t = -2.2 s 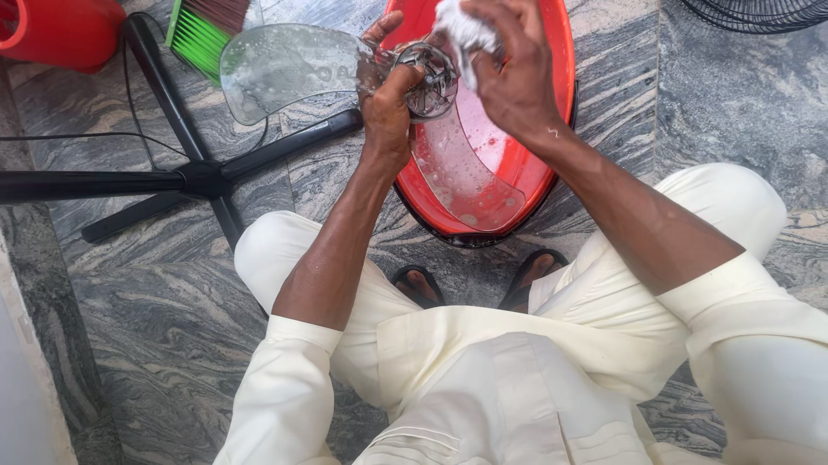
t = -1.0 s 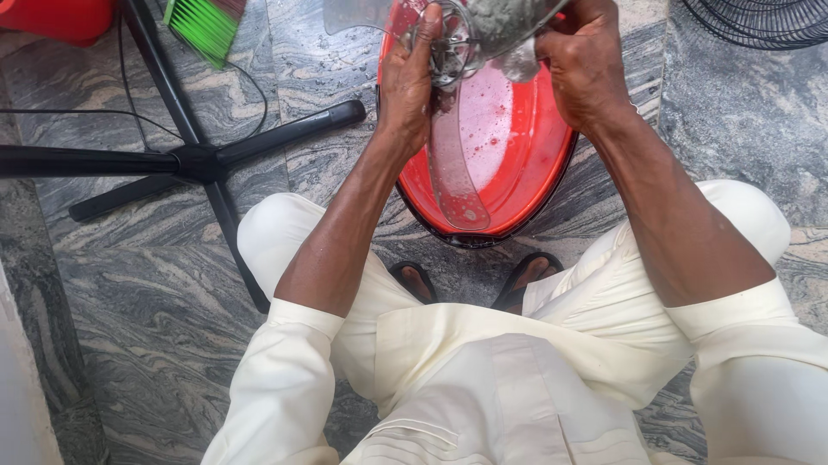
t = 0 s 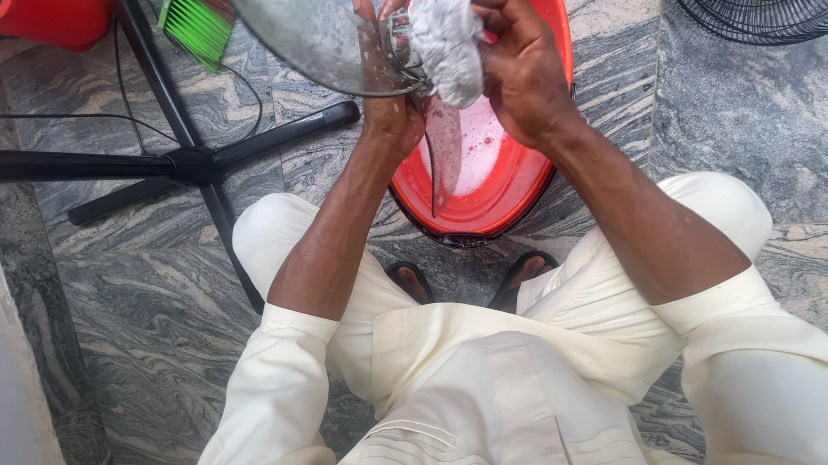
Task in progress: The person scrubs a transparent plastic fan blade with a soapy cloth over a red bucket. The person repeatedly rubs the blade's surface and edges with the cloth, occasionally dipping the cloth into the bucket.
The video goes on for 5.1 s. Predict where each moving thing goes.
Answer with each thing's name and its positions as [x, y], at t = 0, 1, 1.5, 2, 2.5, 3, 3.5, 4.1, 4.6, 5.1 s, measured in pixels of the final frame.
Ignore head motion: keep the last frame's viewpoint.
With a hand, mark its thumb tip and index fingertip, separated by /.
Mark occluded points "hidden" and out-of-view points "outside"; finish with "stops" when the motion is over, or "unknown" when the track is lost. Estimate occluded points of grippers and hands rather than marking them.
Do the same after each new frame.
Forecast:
transparent plastic fan blade: [409, 45] [438, 59] [436, 60] [462, 52] [435, 44] [425, 35] [417, 38] [456, 51] [418, 36] [411, 33]
white soapy cloth: [448, 46] [462, 35] [455, 55] [453, 42] [451, 29] [445, 52] [445, 45] [479, 43] [496, 42] [486, 95]
left hand: [358, 18]/outside [416, 37]/[439, 15] [431, 45]/[456, 45] [468, 53]/[453, 34] [425, 34]/[428, 15] [391, 25]/[422, 18] [375, 25]/[409, 19] [448, 55]/[442, 7] [428, 37]/outside [425, 31]/outside
right hand: [469, 44]/outside [436, 22]/outside [437, 19]/[447, 13] unknown

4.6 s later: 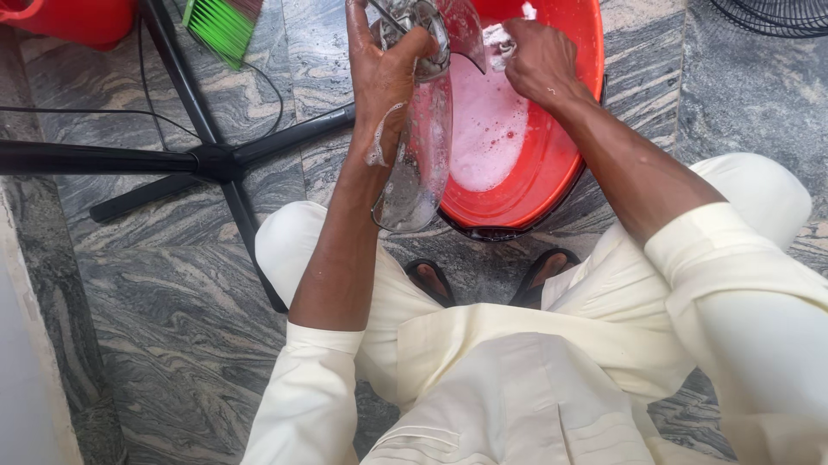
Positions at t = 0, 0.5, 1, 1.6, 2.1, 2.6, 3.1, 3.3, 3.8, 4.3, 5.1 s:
transparent plastic fan blade: [419, 41] [411, 39] [419, 43] [465, 66] [469, 73] [456, 67] [470, 42] [480, 29] [476, 49] [479, 49] [462, 32]
white soapy cloth: [502, 41] [493, 95] [521, 74] [517, 20] [552, 7] [539, 6] [496, 18] [499, 15] [493, 31] [501, 25] [493, 28]
left hand: [429, 43]/outside [425, 37]/outside [439, 47]/[412, 4] [478, 77]/[460, 32] [479, 86]/[465, 41] [465, 85]/[450, 32] [495, 77]/[471, 13] [505, 77]/[490, 24] [504, 81]/[495, 41] [501, 74]/[499, 38] [491, 58]/[490, 34]
right hand: [526, 53]/[512, 35] [477, 129]/[477, 117] [516, 95]/[511, 54] [533, 42]/[520, 4] [551, 19]/outside [550, 18]/outside [520, 18]/[512, 3] [511, 31]/outside [501, 47]/[497, 7] [499, 44]/[499, 23] [514, 33]/[504, 23]

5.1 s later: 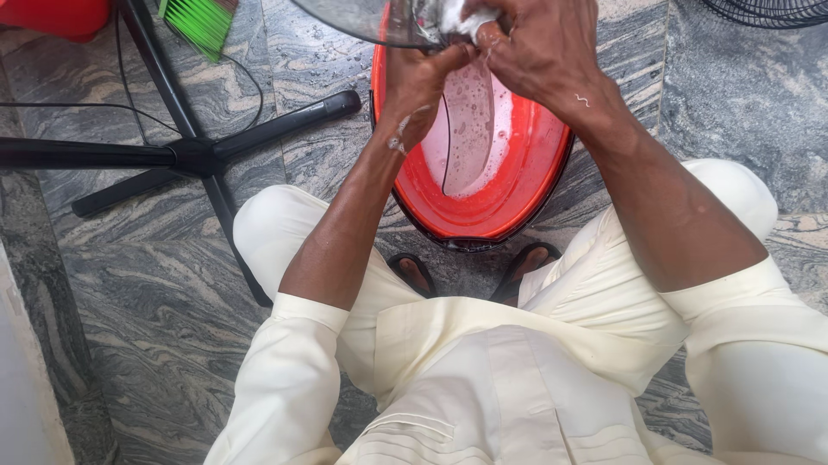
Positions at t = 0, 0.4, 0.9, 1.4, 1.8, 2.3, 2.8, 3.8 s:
transparent plastic fan blade: [437, 23] [421, 14] [417, 7] [430, 11] [424, 12] [441, 24] [507, 27] [442, 44]
white soapy cloth: [466, 18] [445, 50] [478, 18] [514, 11] [493, 11] [515, 22] [546, 23] [461, 20]
left hand: [466, 49]/[466, 25] outside [435, 14]/outside [414, 6]/outside [406, 5]/outside [404, 7]/outside [481, 21]/[468, 4] [449, 41]/[457, 26]
right hand: [487, 23]/[477, 13] [465, 66]/[452, 48] [462, 37]/[470, 7] outside [495, 6]/[495, 7] [555, 3]/[546, 20] outside [460, 11]/outside

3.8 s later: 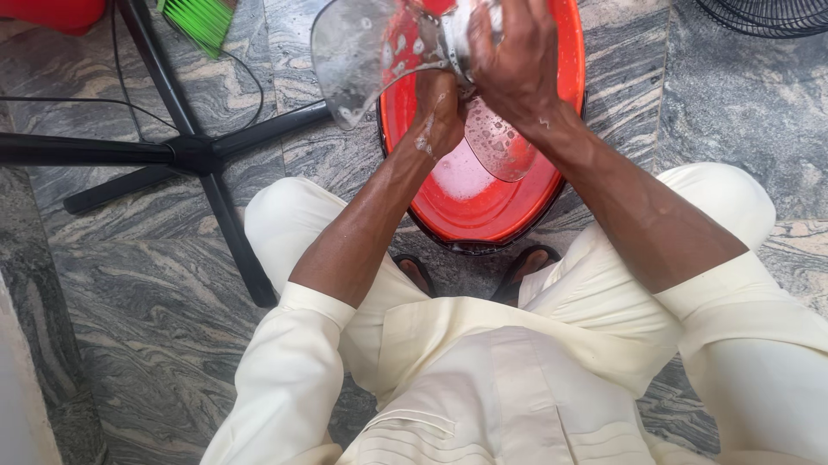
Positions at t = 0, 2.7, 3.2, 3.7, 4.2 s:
transparent plastic fan blade: [446, 52] [457, 41] [461, 48] [460, 58] [471, 79]
white soapy cloth: [468, 28] hidden [513, 17] hidden hidden
left hand: [453, 49]/[461, 35] [391, 16]/outside [463, 62]/outside [443, 78]/[438, 4] [464, 81]/[457, 2]

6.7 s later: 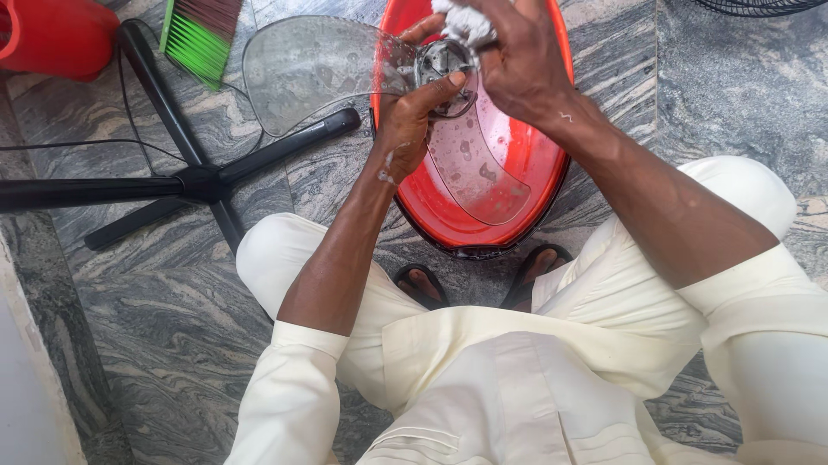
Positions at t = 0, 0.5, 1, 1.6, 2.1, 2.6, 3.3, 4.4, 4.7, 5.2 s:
transparent plastic fan blade: [442, 78] [438, 86] [423, 59] [433, 69] [417, 74] [421, 69] [428, 77] [442, 53] stops
white soapy cloth: [466, 22] [485, 26] [509, 30] [442, 59] [418, 40] [441, 51] [441, 58] [464, 31] [458, 17] [469, 35]
left hand: [459, 85]/[438, 22] [448, 95]/[434, 22] [432, 41]/[429, 34] [414, 39]/[440, 27] [345, 47]/[413, 32] [362, 37]/[451, 31] [376, 36]/[436, 42] [393, 29]/[444, 28] [367, 20]/[441, 18] [385, 24]/[445, 32]
right hand: [514, 9]/[510, 17] outside outside [444, 72]/[441, 26] [430, 79]/[449, 48] [453, 78]/[444, 20] [438, 72]/[442, 25] [471, 6]/[478, 2] [460, 5]/outside [450, 49]/[452, 25]

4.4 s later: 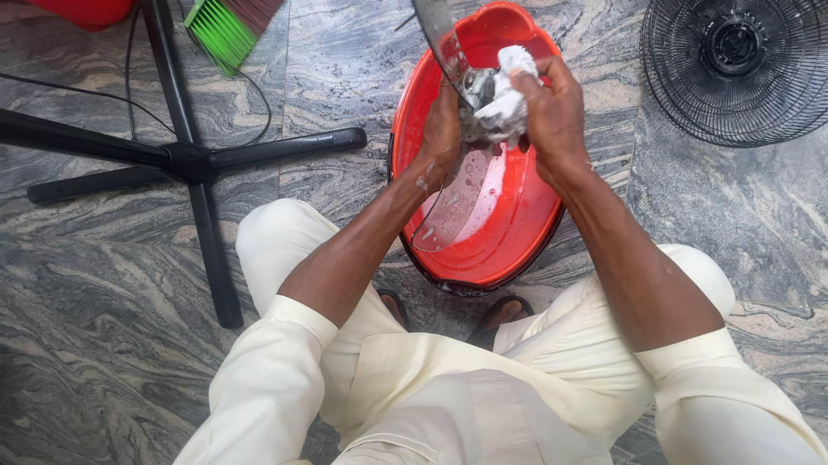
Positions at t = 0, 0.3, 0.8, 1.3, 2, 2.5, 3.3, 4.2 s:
transparent plastic fan blade: [479, 103] [483, 94] [482, 98] [476, 91] [488, 100] [475, 101] [469, 102] [495, 64]
white soapy cloth: [510, 90] [518, 77] [520, 94] [500, 107] [501, 49] [484, 78] [467, 69] [547, 69]
left hand: [445, 71]/[484, 85] [433, 56]/[493, 75] [444, 64]/[492, 87] [438, 59]/[483, 77] [452, 69]/[497, 85] [446, 68]/[479, 69] [423, 54]/[462, 52] [471, 64]/[473, 71]
right hand: [522, 73]/[527, 72] [524, 68]/[536, 39] [501, 100]/[507, 81] [489, 108]/[495, 92] [500, 82]/[500, 35] [491, 98]/[487, 49] [489, 112]/[471, 84] [527, 75]/[531, 56]

